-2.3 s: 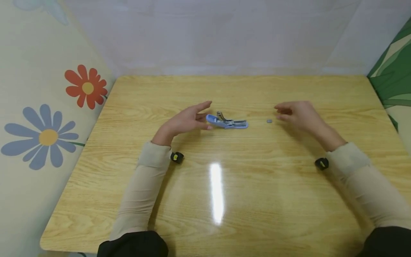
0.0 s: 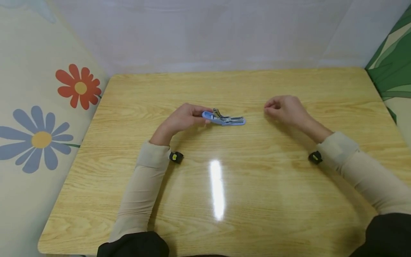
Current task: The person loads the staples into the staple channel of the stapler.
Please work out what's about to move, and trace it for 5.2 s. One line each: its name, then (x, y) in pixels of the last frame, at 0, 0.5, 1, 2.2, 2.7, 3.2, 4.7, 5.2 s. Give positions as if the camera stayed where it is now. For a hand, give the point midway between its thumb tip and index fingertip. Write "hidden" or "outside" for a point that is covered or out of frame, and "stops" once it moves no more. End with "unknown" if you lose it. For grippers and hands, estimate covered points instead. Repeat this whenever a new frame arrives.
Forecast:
short strip of metal staples: hidden (264, 104) (259, 103) (243, 113) (239, 118) hidden hidden hidden
right hand: (251, 110) (248, 103) (244, 103) (228, 113) (225, 119) (223, 121) (231, 120) (231, 119)

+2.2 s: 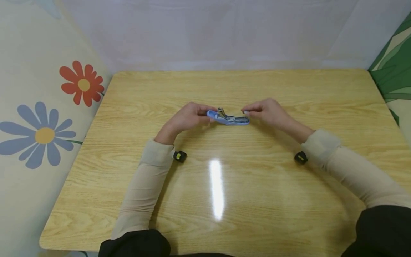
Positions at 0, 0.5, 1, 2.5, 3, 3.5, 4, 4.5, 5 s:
small blue stapler: (229, 121) (229, 121) (229, 122) (230, 121) (231, 120) (235, 118) (238, 117) (241, 117) (242, 117)
left hand: (202, 115) (203, 116) (204, 117) (204, 117) (207, 113) (218, 108) (226, 111) (230, 117) (231, 117)
right hand: (231, 112) (228, 118) (226, 121) (234, 119) stops

